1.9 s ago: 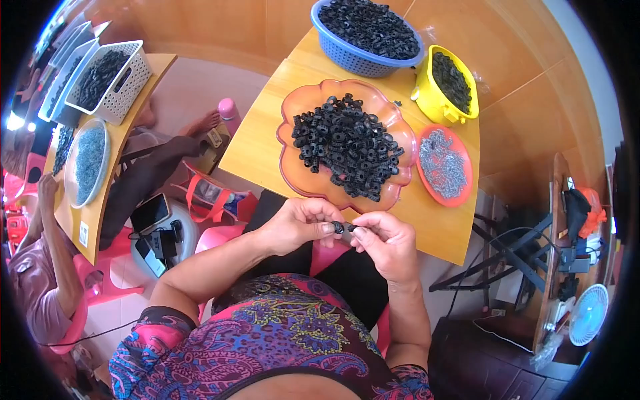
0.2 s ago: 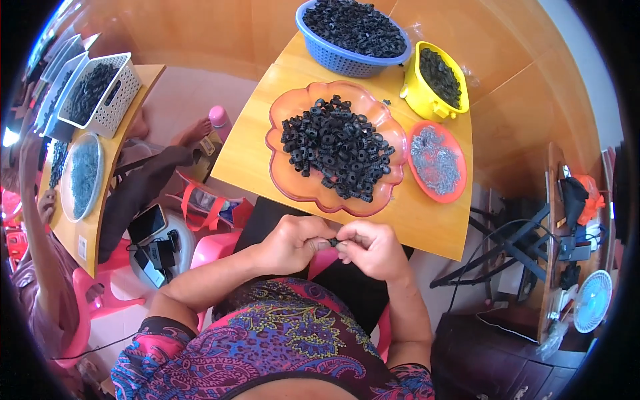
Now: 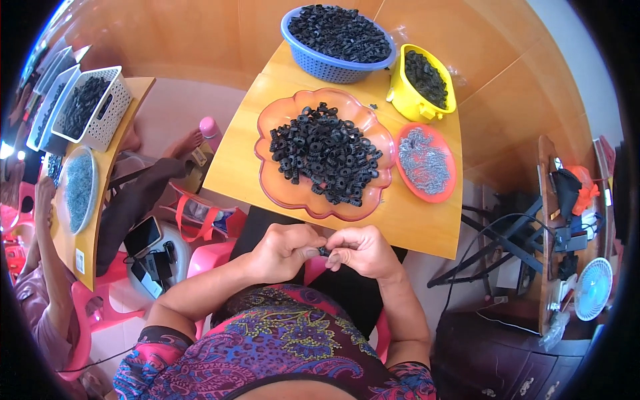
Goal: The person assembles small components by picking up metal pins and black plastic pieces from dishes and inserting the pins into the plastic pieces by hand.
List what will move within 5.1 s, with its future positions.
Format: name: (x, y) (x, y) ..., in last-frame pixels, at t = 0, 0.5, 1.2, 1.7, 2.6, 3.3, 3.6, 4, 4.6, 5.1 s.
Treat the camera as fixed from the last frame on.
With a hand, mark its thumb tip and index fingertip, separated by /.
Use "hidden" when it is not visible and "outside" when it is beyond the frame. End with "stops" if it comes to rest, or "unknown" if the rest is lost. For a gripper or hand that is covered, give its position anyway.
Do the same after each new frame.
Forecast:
black plastic piece: (324, 251) (355, 209) hidden hidden hidden hidden hidden hidden hidden hidden
black plastic piece: hidden hidden hidden hidden hidden hidden hidden (323, 199) (328, 241) (323, 247)
small metal pin: hidden hidden hidden hidden (391, 211) (388, 210) (389, 210) (355, 220) hidden hidden
left hand: (318, 254)/(324, 245) (324, 253)/(331, 220) (322, 252)/(327, 236) (322, 250)/(323, 235) (303, 187)/(307, 179) (302, 176)/(304, 176) (309, 176)/(313, 173) (316, 194)/(328, 186) (319, 238)/(328, 234) (315, 241)/(328, 238)
right hand: (332, 252)/(328, 250) (370, 213)/(364, 211) (393, 202)/(392, 192) (393, 204)/(397, 189) (397, 214)/(399, 211) (396, 208)/(399, 206) (395, 210)/(396, 206) (361, 226)/(360, 218) (336, 243)/(341, 236) (308, 181)/(307, 176)

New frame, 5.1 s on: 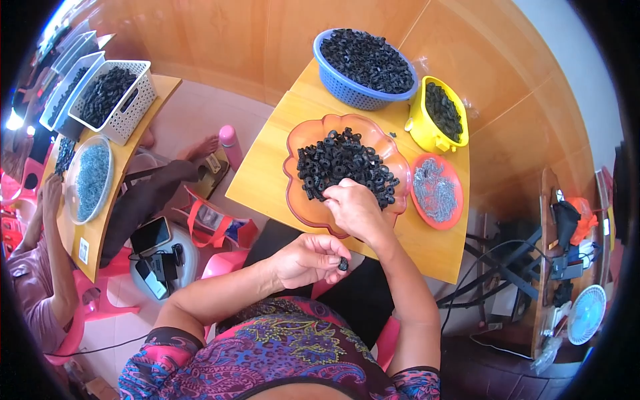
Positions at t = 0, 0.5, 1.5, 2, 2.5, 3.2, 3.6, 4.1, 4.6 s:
black plastic piece: (343, 264) (339, 249) (344, 255) (339, 254) (341, 263) hidden hidden hidden hidden
black plastic piece: hidden (349, 215) (352, 255) (344, 254) hidden hidden hidden hidden hidden
left hand: (336, 258)/(348, 257) (329, 245)/(340, 243) (339, 256)/(344, 253) (335, 257)/(339, 251) (337, 266)/(343, 259) (337, 255)/(341, 236) (338, 258)/(342, 245) (328, 198)/(334, 190) (329, 187)/(338, 182)
right hand: (330, 202)/(329, 197) (351, 215)/(352, 212) (356, 259)/(354, 253) (347, 257)/(347, 255) (348, 266)/(347, 260) (465, 129)/(457, 130) (410, 234)/(413, 223) (401, 238)/(401, 235) (401, 241)/(404, 239)

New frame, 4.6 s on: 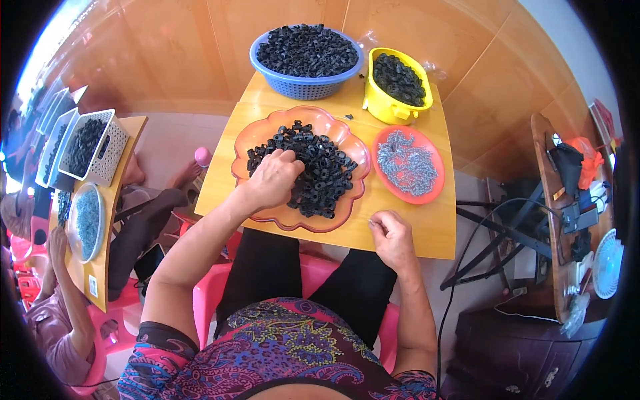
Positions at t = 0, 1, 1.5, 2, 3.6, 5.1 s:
black plastic piece: hidden (301, 194) (295, 225) (298, 243) (308, 247) (313, 254)
small metal pin: (370, 221) (357, 228) (304, 238) hidden hidden hidden
left hand: (289, 184)/(296, 177) (298, 195)/(308, 185) (291, 231)/(299, 213) (296, 245)/(293, 233) (302, 250)/(310, 241) (309, 258)/(314, 248)
right hand: (375, 225)/(377, 221) (358, 233)/(360, 230) (313, 243)/(309, 235) (305, 252)/(308, 241) (321, 251)/(317, 243) (315, 258)/(314, 248)

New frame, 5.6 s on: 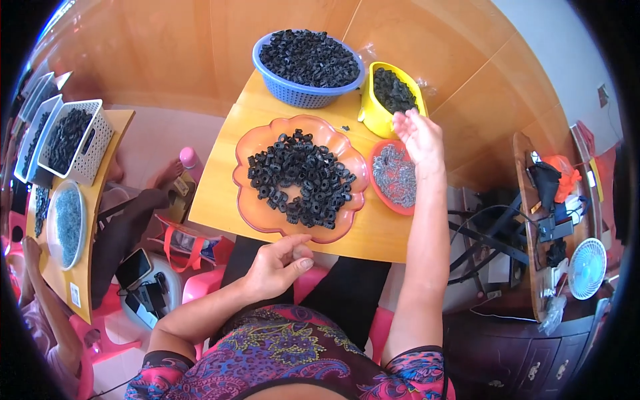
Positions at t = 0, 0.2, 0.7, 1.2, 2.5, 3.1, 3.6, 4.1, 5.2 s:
black plastic piece: hidden hidden hidden hidden (298, 243) (308, 258) (304, 252) (298, 244) (308, 282)
left hand: (308, 263)/(309, 238) (305, 263)/(307, 244) (291, 231)/(297, 222) (284, 208)/(288, 206) (301, 252)/(301, 237) (305, 263)/(310, 250) (302, 259)/(307, 247) (292, 247)/(295, 238) (305, 284)/(310, 279)
right hand: (410, 115)/(404, 115) (389, 152)/(385, 150) (386, 187)/(387, 178) (389, 192)/(389, 180) (312, 250)/(309, 245) (308, 197)/(304, 194) (300, 198)/(300, 195) (311, 200)/(313, 199) (304, 206)/(295, 201)

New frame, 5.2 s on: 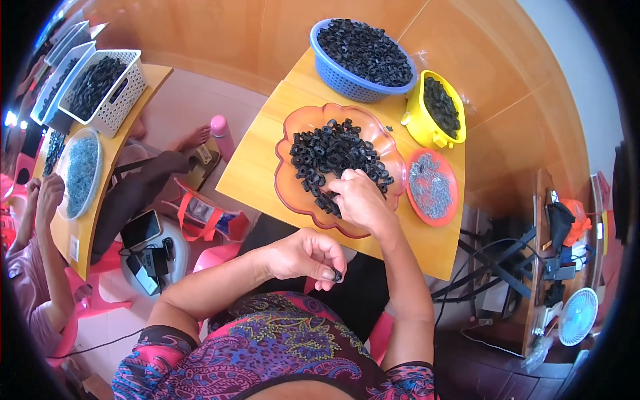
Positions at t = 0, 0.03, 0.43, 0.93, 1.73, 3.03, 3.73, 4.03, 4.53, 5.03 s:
black plastic piece: (337, 276) (337, 275) (332, 245) (324, 215) (328, 222) (331, 234) hidden hidden hidden hidden
left hand: (334, 278)/(340, 273) (334, 276)/(340, 272) (325, 245)/(332, 240) (316, 219)/(320, 210) (327, 226)/(333, 218) (328, 237)/(334, 232) (324, 232)/(329, 213) (322, 227)/(327, 213) (309, 187)/(315, 181) (307, 180)/(315, 178)
right hand: (341, 199)/(334, 191) (340, 198)/(333, 191) (338, 195)/(336, 189) (351, 187)/(356, 179) (345, 228)/(342, 221) (333, 237)/(334, 227) (448, 147)/(446, 146) (435, 202)/(434, 196) (429, 198)/(430, 194) (427, 197)/(431, 196)

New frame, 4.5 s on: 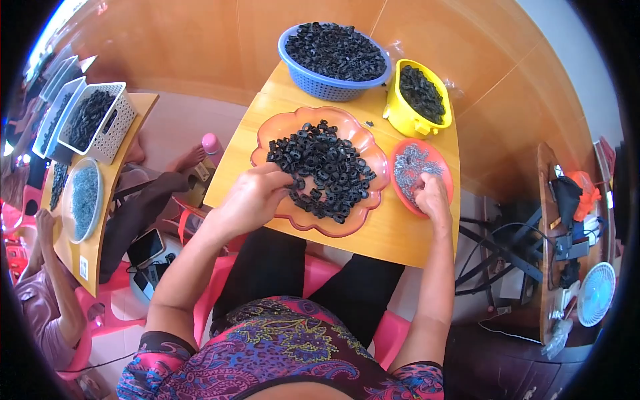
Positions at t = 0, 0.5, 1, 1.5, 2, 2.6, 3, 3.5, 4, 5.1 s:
black plastic piece: hidden hidden (304, 192) (313, 217) (307, 229) (325, 259) (323, 258) (310, 237) (309, 231) (308, 239)
black plastic piece: hidden hidden hidden hidden hidden hidden hidden (323, 197) (317, 235) (314, 241)
small metal pin: hidden hidden hidden (354, 210) (316, 229) hidden hidden hidden hidden hidden
left hand: (285, 192)/(290, 185) (289, 186)/(297, 183) (302, 198)/(301, 191) (311, 225)/(314, 212) (303, 230)/(306, 223) (324, 259)/(328, 253) (323, 261)/(328, 255) (304, 240)/(312, 232) (303, 233)/(311, 225) (308, 242)/(314, 236)
right hand: (421, 190)/(422, 186) (418, 189)/(423, 188) (425, 191)/(426, 185) (365, 214)/(363, 205) (323, 230)/(325, 224) (340, 204)/(335, 197) (326, 199)/(315, 194) (326, 198)/(325, 193) (323, 239)/(322, 233) (315, 247)/(315, 234)

